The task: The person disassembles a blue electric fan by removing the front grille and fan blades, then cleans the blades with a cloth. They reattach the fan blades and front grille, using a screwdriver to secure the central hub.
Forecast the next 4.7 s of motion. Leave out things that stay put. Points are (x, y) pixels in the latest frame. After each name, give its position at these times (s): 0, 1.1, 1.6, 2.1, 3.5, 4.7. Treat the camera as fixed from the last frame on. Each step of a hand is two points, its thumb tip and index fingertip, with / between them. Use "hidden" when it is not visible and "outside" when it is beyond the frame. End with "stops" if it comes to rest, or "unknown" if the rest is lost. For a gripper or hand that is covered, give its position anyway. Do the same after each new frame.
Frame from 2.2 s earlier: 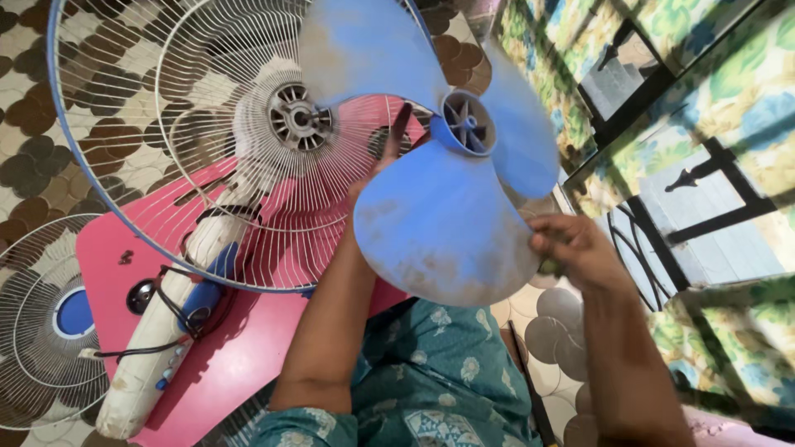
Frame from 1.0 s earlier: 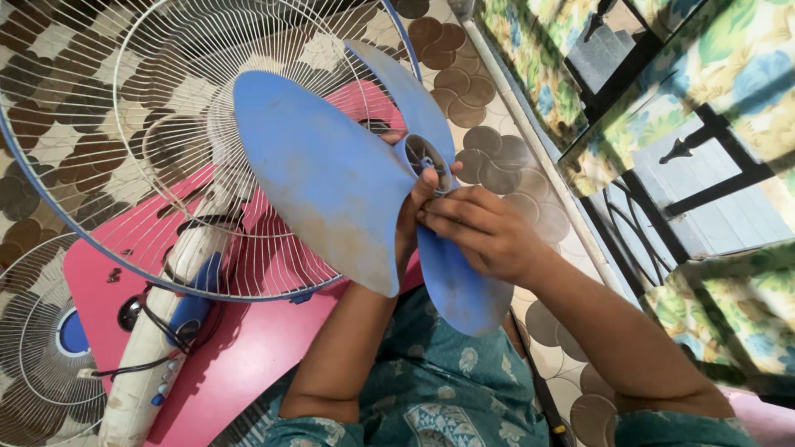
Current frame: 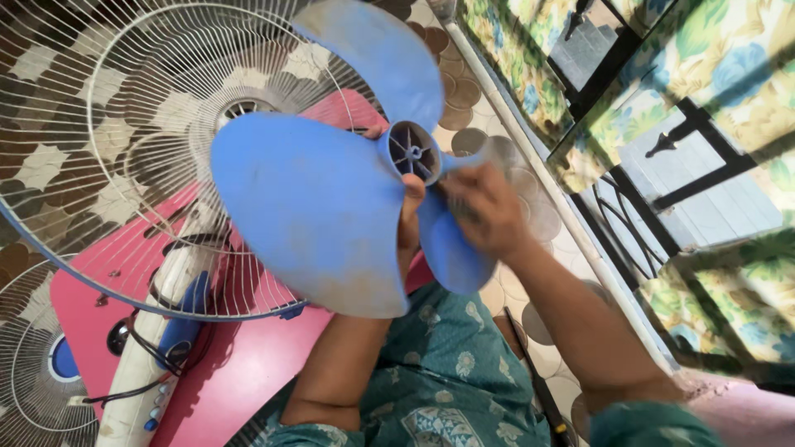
blue three-blade fan propeller: (412, 154) (393, 168) (400, 160) (388, 181) (383, 161) (386, 139)
small dark green cloth: (457, 199) (476, 126) (503, 179) (458, 193) (526, 172) (494, 198)
left hand: (418, 182)/(379, 146) (404, 193)/(359, 147) (407, 173)/(368, 134) (398, 183)/(368, 161) (393, 165)/(368, 139) (422, 154)/(402, 132)
right hand: (474, 188)/(463, 170) (454, 139)/(460, 118) (492, 184)/(492, 176) (477, 184)/(473, 172) (520, 168)/(526, 152) (505, 211)/(499, 185)

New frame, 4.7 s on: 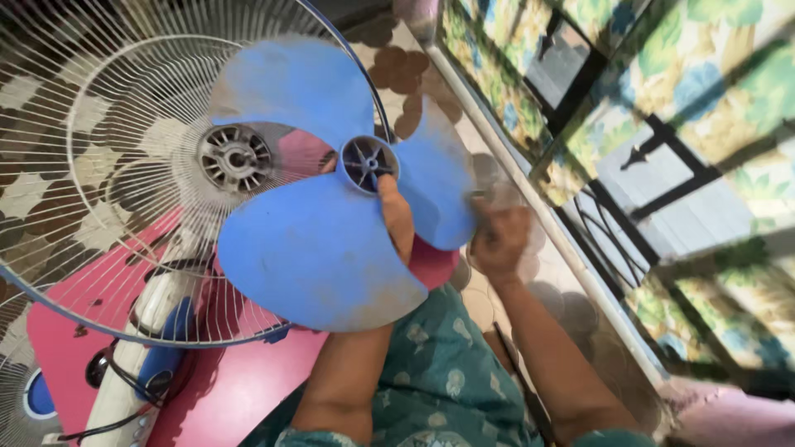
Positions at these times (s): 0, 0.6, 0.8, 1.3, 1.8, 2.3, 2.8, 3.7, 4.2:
blue three-blade fan propeller: (369, 165) (366, 168) (351, 177) (339, 171) (347, 178) (349, 188) (364, 188) (361, 190) (395, 205)
small dark green cloth: (481, 217) (462, 206) (489, 179) (457, 196) (416, 229) (492, 143) (486, 142) (443, 176) (370, 60)
left hand: (405, 179)/(385, 157) (387, 180)/(363, 165) (376, 183)/(352, 168) (351, 184)/(324, 166) (360, 188)/(334, 173) (362, 195)/(335, 182) (369, 197)/(351, 195) (369, 203)/(340, 181) (385, 217)/(354, 183)
right hand: (492, 229)/(485, 204) (476, 213)/(466, 194) (485, 185)/(483, 175) (460, 201)/(460, 193) (442, 225)/(430, 214) (478, 159)/(482, 150) (477, 158)/(471, 145) (467, 174)/(450, 157) (409, 75)/(388, 51)

